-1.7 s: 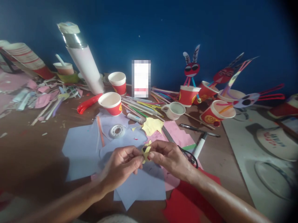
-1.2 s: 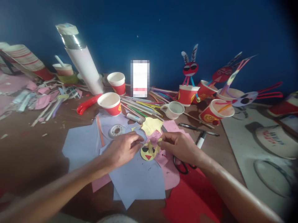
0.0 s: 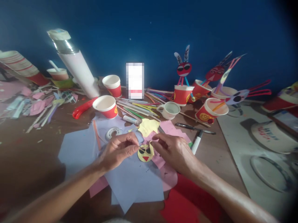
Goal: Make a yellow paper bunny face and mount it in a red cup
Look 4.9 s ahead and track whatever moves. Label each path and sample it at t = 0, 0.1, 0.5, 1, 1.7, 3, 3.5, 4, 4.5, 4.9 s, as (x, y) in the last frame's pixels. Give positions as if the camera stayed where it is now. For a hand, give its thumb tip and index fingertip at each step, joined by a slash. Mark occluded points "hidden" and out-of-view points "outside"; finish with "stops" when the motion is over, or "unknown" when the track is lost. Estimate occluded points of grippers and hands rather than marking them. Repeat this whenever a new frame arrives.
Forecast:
yellow paper ear strip: (142, 148) (142, 147) (142, 148) (141, 152) (139, 150) (138, 154) (139, 155) (139, 154) (135, 153) (136, 155)
left hand: (139, 146)/(137, 150) (139, 147)/(137, 152) (139, 144)/(139, 144) (141, 142)/(139, 149) (139, 143)/(135, 149) (137, 148)/(134, 154) (138, 147)/(133, 153) (139, 146)/(135, 154) (135, 146)/(133, 153) (136, 144)/(131, 155)
right hand: (153, 143)/(152, 146) (149, 145)/(149, 157) (146, 151)/(152, 161) (146, 154)/(152, 164) (150, 145)/(153, 155) (156, 145)/(158, 150) (151, 146)/(153, 152) (151, 146)/(152, 152) (150, 146)/(152, 152) (150, 149)/(151, 154)

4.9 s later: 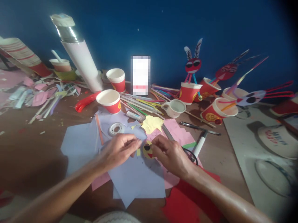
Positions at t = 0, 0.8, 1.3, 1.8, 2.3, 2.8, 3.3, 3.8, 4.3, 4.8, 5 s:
round yellow paper bunny face: (148, 149) (148, 149) (148, 149) (152, 150) (152, 155) (154, 138) (156, 129) stops
yellow paper ear strip: (139, 151) (145, 154) (139, 150) (139, 150) (138, 149) (138, 149) (138, 149) (136, 151) (133, 154) stops
yellow paper ear strip: (150, 143) (154, 139) (156, 136) (160, 133) (160, 133) (164, 134) (158, 140) (148, 154) (136, 161) stops
left hand: (140, 140)/(134, 152) (141, 152)/(138, 158) (141, 140)/(140, 145) (148, 154)/(149, 143) (147, 146)/(146, 148) (148, 132)/(148, 135) (142, 132)/(146, 133) (132, 163)/(140, 155) (122, 171)/(135, 161) (124, 172)/(136, 161) (123, 174)/(135, 163)
right hand: (154, 146)/(154, 151) (150, 150)/(150, 158) (159, 141)/(159, 146) (161, 136)/(162, 143) (161, 136)/(163, 143) (162, 135)/(164, 141) (156, 143)/(158, 146) (150, 152)/(150, 160) (142, 157)/(144, 165) (141, 156)/(144, 160) (139, 155)/(144, 158)

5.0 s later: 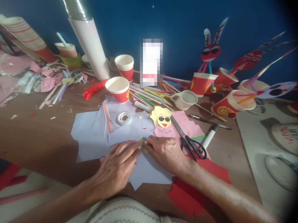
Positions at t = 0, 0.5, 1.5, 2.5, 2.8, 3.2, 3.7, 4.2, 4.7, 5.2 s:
black gel pen: (210, 122) (210, 122) (210, 122) (209, 122) (214, 121) (171, 153) (173, 162) (224, 149) (209, 162) (179, 161)
pen cap with black clip: (196, 117) (196, 117) (196, 117) (195, 117) (199, 116) (152, 152) (151, 162) (110, 148) (143, 170) (142, 165)
left hand: (131, 160)/(143, 150) (139, 164)/(146, 152) (141, 164)/(146, 154) (141, 165)/(147, 154) (141, 165)/(147, 154) (147, 162)/(149, 150) (151, 162)/(143, 168) (118, 154)/(117, 161) (138, 171)/(142, 169) (138, 167)/(139, 167)
right hand: (147, 144)/(152, 146) (147, 144)/(151, 146) (192, 134)/(186, 129) (203, 121)/(201, 116) (206, 122)/(203, 117) (169, 151)/(161, 150) (163, 165)/(167, 165) (201, 151)/(192, 150) (200, 148)/(187, 137) (164, 154)/(152, 152)

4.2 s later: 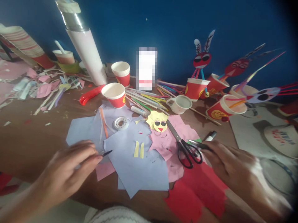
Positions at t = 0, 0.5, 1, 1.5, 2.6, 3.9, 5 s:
black gel pen: (217, 152) (199, 165) (168, 162) (168, 165) (167, 165) (166, 160) (166, 162)
pen cap with black clip: (105, 154) (138, 176) (137, 169) stops
left hand: (113, 160)/(112, 167) (134, 177)/(137, 175) (134, 172)/(135, 172) (134, 172)/(135, 172) (135, 170)/(136, 171) (134, 171)/(136, 171) (134, 171)/(134, 172)
right hand: (194, 155)/(186, 154) (192, 152)/(180, 141) (158, 159)/(147, 156) (153, 159)/(151, 160) (153, 158)/(150, 159) (152, 152)/(150, 151) (152, 157)/(150, 150)

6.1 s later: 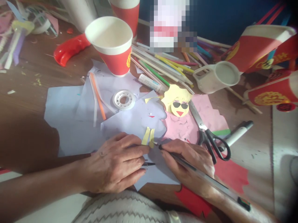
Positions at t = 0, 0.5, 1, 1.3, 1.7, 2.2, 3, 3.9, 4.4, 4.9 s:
black gel pen: (202, 175) (204, 177) (204, 178) (208, 176) (203, 180) (201, 178) (202, 180) (203, 179) (205, 178) (204, 175)
right hand: (165, 150)/(164, 153) (165, 153)/(164, 157) (165, 156)/(165, 161) (168, 154)/(167, 156) (164, 156)/(165, 160) (161, 155)/(163, 158) (163, 156)/(164, 161) (165, 155)/(165, 161) (167, 155)/(167, 159) (166, 152)/(167, 157)

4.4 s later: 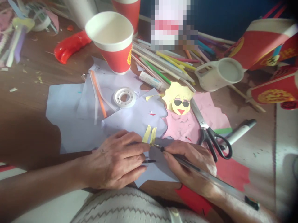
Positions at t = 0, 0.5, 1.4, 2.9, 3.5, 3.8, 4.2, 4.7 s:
black gel pen: (206, 175) (205, 173) (205, 173) (206, 172) (204, 170) (207, 169) (204, 168) (199, 167)
right hand: (168, 152)/(168, 157) (166, 150)/(167, 155) (166, 151)/(167, 155) (167, 147)/(168, 152) (167, 144)/(168, 148) (168, 146)/(168, 150) (167, 145)/(166, 149) (164, 146)/(164, 147)

